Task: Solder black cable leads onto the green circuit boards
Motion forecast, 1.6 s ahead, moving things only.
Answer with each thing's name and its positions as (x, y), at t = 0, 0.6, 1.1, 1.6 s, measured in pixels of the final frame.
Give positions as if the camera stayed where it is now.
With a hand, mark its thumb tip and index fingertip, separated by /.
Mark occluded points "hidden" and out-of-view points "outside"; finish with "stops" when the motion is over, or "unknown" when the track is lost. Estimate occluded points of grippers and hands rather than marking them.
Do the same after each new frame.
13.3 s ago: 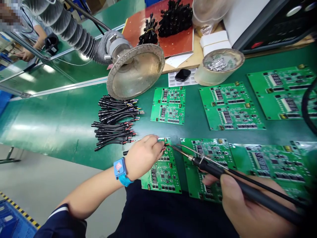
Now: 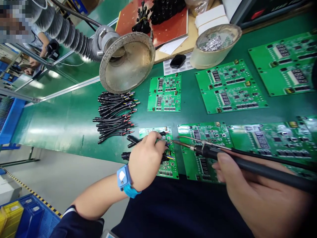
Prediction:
black soldering iron: (238, 162) (250, 158) (263, 154) (263, 159)
black cable lead: (148, 143) (145, 143) (145, 143) (143, 148)
black cable lead: (151, 158) (150, 157) (151, 159) (183, 149)
left hand: (163, 146)/(163, 143) (160, 145)/(163, 141) (159, 144)/(164, 141) (198, 154)/(201, 144)

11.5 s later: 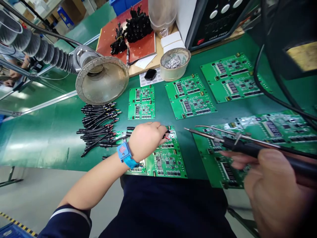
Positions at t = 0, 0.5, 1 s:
black cable lead: hidden (144, 155) (141, 167)
left hand: (168, 135)/(163, 133) (167, 145)/(167, 136) (176, 166)/(178, 158)

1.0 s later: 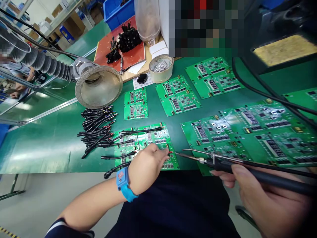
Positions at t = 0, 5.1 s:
black soldering iron: (240, 170) (235, 135)
black cable lead: (136, 162) (159, 156)
left hand: (168, 157)/(170, 151) (129, 131)/(137, 118)
right hand: (227, 164)/(228, 167) (224, 132)/(227, 120)

